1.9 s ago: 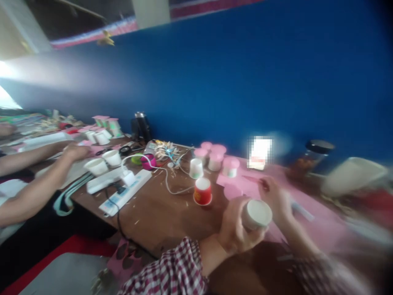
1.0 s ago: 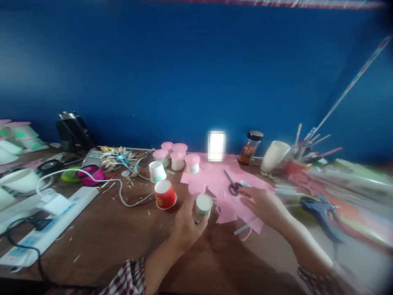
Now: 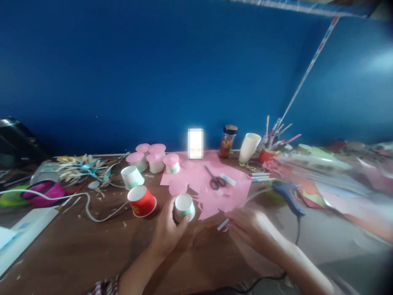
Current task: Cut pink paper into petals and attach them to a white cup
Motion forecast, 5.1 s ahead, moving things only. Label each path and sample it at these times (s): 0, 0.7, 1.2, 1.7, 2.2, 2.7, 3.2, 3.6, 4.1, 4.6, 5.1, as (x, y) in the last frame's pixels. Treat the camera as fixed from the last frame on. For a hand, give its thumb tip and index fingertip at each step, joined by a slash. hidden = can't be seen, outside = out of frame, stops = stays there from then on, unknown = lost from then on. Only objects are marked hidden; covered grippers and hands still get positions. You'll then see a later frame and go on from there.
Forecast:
small glue tube: (228, 179) (228, 179) (227, 178) (226, 177) (205, 194) (204, 195) (203, 195) (207, 193) (207, 192) (204, 195) (203, 195)
right hand: (232, 220)/(230, 224) (232, 202)/(228, 199) (221, 184)/(219, 181) (229, 179)/(228, 176) (207, 195)/(200, 190) (204, 198)/(202, 191) (203, 195)/(203, 189) (208, 192)/(209, 184) (209, 189)/(212, 184) (206, 192)/(210, 188) (205, 193)/(208, 187)

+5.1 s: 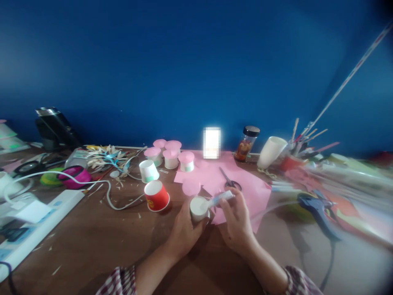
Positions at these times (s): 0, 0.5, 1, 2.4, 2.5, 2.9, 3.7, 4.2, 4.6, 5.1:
white paper cup with green print: (198, 210) (200, 209) (202, 210) (197, 210) (199, 211) (199, 211) (199, 211) (198, 207) (196, 214) (198, 218)
small glue tube: (220, 198) (220, 200) (219, 198) (217, 197) (219, 195) (240, 184) (236, 170) (233, 162) stops
pink paper circle: hidden hidden hidden hidden hidden hidden hidden (202, 190) (199, 202) (200, 206)
right hand: (223, 197)/(225, 190) (220, 202)/(222, 191) (222, 203)/(220, 189) (221, 197)/(222, 187) (225, 192)/(225, 184) (237, 183)/(238, 185) (200, 166)/(199, 164) (209, 193)/(205, 185) (206, 212)/(198, 197) (208, 213)/(196, 200)

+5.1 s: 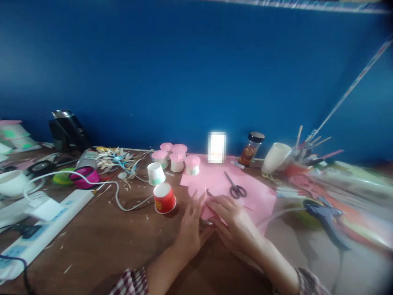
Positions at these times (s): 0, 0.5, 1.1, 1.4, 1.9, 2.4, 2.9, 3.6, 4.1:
left hand: (212, 222)/(205, 194) (209, 226)/(210, 205) (206, 224)/(210, 206) (207, 224)/(210, 206) (204, 223)/(211, 207) (203, 220)/(209, 207) (202, 221)/(210, 206) (202, 221)/(203, 203) (202, 222)/(200, 201)
right hand: (216, 217)/(204, 203) (212, 216)/(207, 201) (217, 197)/(217, 203) (216, 199)/(214, 196) (222, 214)/(213, 201) (217, 219)/(212, 201) (215, 217)/(211, 201) (214, 219)/(216, 197) (214, 225)/(210, 202)

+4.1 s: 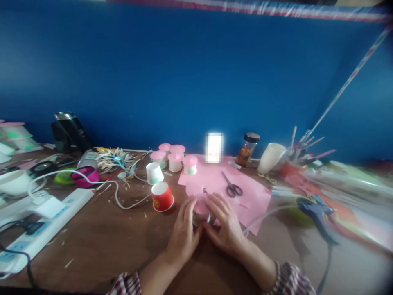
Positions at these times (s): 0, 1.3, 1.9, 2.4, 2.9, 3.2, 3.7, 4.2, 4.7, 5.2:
pink paper circle: (201, 205) (202, 206) (205, 209) (210, 200) (216, 198) (219, 190) (208, 202) (206, 204) stops
left hand: (198, 219)/(196, 199) (198, 205)/(193, 210) (206, 206)/(200, 206) (208, 199)/(204, 197) (214, 197)/(210, 190) (188, 184)/(190, 184) (211, 216)/(200, 188) stops

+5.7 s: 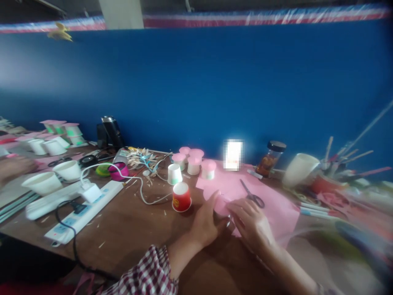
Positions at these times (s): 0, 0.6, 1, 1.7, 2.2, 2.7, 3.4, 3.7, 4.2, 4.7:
right hand: (235, 213)/(226, 207) (234, 214)/(227, 208) (235, 215)/(227, 208) (238, 218)/(225, 201) (239, 217)/(232, 198) (238, 221)/(229, 200) (237, 214)/(237, 196) (236, 214)/(236, 196) (240, 214)/(242, 196) (301, 255)/(304, 226)

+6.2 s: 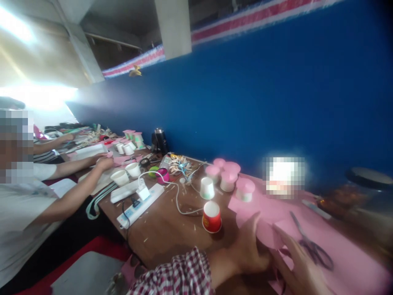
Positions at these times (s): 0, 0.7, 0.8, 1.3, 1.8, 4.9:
white paper cup with green print: (265, 250) (264, 250) (263, 249) (263, 248) (263, 239) (266, 256)
pink paper circle: (269, 234) (267, 234) (266, 232) (265, 232) (281, 233) (271, 220)
left hand: (270, 260)/(258, 211) (273, 256)/(256, 210) (273, 255)/(257, 211) (274, 254)/(256, 211) (271, 253)/(255, 211) (270, 272)/(267, 236)
right hand: (274, 246)/(274, 228) (271, 245)/(271, 227) (272, 245)/(272, 226) (275, 245)/(273, 226) (293, 236)/(293, 224) unknown

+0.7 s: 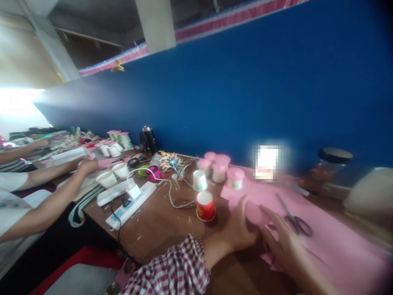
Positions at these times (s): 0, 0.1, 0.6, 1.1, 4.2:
white paper cup with green print: (254, 229) (254, 227) (253, 227) (253, 219) (256, 232)
pink paper circle: (256, 214) (255, 212) (255, 212) (268, 211) (259, 200)
left hand: (262, 232)/(246, 194) (263, 231)/(246, 194) (264, 231)/(246, 194) (261, 230)/(245, 195) (261, 247)/(256, 214)
right hand: (261, 223)/(260, 207) (261, 223)/(261, 207) (264, 222)/(261, 206) (279, 211)/(278, 202) unknown

